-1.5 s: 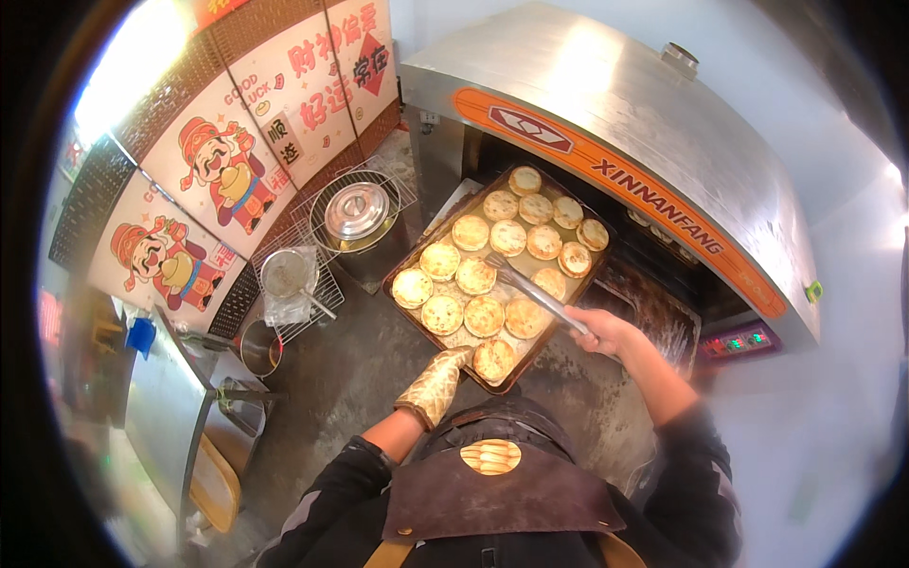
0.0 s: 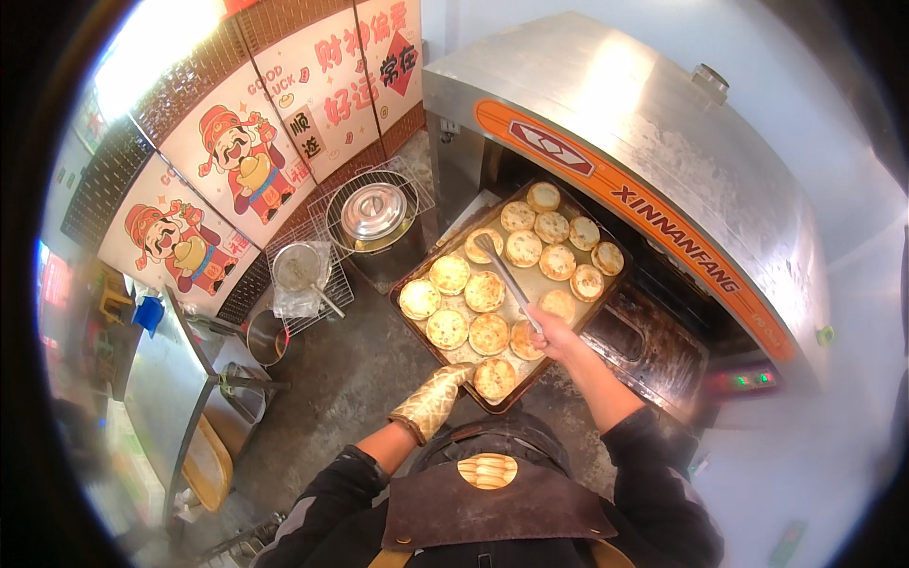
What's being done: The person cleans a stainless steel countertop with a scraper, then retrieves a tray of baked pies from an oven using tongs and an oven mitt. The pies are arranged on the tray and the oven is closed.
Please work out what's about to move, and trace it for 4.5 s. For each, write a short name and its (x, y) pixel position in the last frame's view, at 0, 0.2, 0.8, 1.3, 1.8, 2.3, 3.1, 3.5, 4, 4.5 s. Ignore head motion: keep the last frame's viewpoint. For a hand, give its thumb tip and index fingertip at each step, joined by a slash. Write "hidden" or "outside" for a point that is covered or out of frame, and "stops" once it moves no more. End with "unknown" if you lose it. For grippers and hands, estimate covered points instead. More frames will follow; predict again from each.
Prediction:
metal tongs: (511, 284) (519, 283) (557, 327) (547, 318) (552, 317) (520, 329) (513, 317) (584, 371) (571, 357) (580, 344)
round baked pie: (484, 291) (484, 291) (484, 291) (487, 290) (520, 283) stops
round baked pie: (449, 275) (449, 275) (449, 275) (449, 275) (449, 275) (449, 275) (473, 288) stops
round baked pie: (557, 307) (557, 307) (557, 307) (557, 307) (557, 307) (557, 307) (557, 307) (557, 307) (557, 307) (579, 302)
left hand: (470, 372)/(479, 372) (472, 371)/(481, 371) (473, 369)/(484, 366) (472, 370)/(479, 369) (473, 370)/(483, 372) (489, 376)/(502, 376) (491, 378)/(504, 377) (490, 373)/(502, 374) (490, 371)/(500, 370) (483, 367)/(488, 362)
right hand: (530, 304)/(523, 314) (536, 314)/(544, 303) (586, 348)/(585, 354) (577, 328)/(569, 341) (583, 359)/(590, 334) (549, 347)/(549, 357) (545, 358)/(551, 334) (590, 412)/(604, 398) (580, 382)/(560, 390) (589, 381)/(592, 377)

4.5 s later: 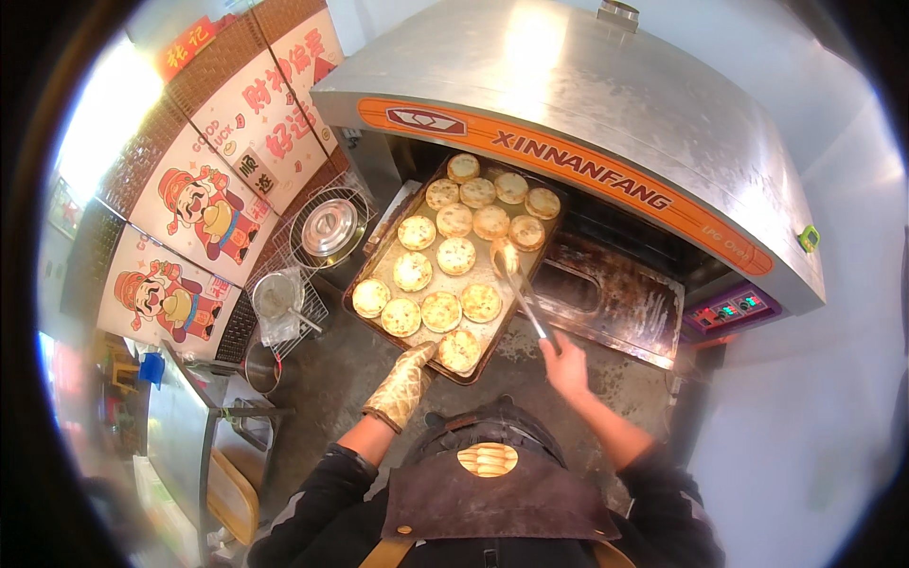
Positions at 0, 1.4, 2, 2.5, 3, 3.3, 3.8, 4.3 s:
metal tongs: (525, 302) (531, 307) (537, 319) (505, 319) (487, 309) (532, 326) (475, 347) (450, 339)
right hand: (542, 338)/(548, 333) (571, 304)/(575, 310) (580, 346)/(580, 316) (541, 319)/(545, 334) (538, 332)/(531, 308) (575, 347)/(573, 319) (510, 347)/(516, 362) (483, 348)/(485, 363)

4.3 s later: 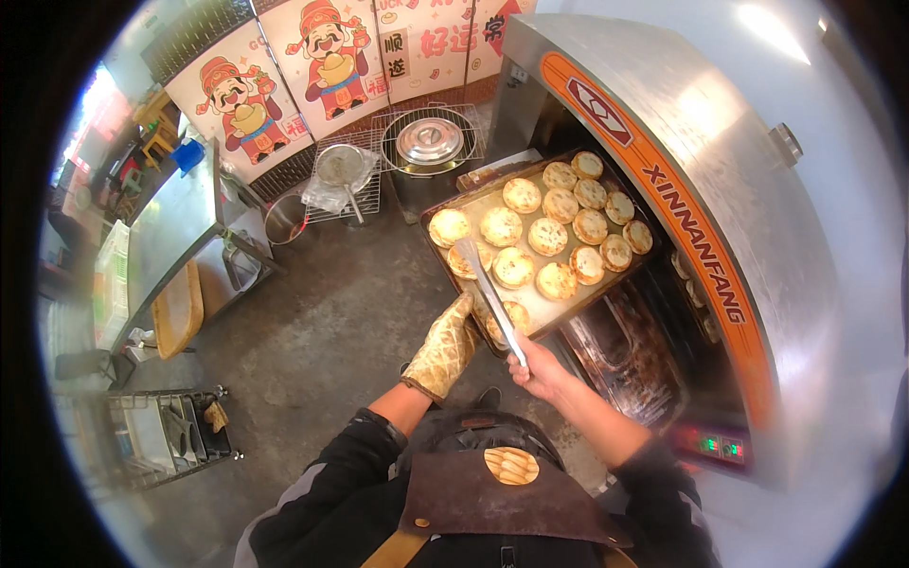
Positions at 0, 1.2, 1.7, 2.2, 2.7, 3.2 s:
metal tongs: (493, 302) (557, 348) (582, 326) (555, 331) (542, 374) (514, 386)
round baked pie: (507, 321) (507, 321) (507, 321) (514, 322) (525, 305) (525, 305)
left hand: (470, 296)/(484, 290) (474, 294)/(493, 290) (486, 300)/(496, 297) (492, 300)/(505, 302) (460, 264)/(468, 262) (459, 255)/(470, 260)
right hand: (517, 329)/(508, 343) (572, 397)/(588, 380) (625, 329)/(622, 345) (596, 343)/(595, 352) (553, 431)/(574, 408) (504, 435)/(532, 423)

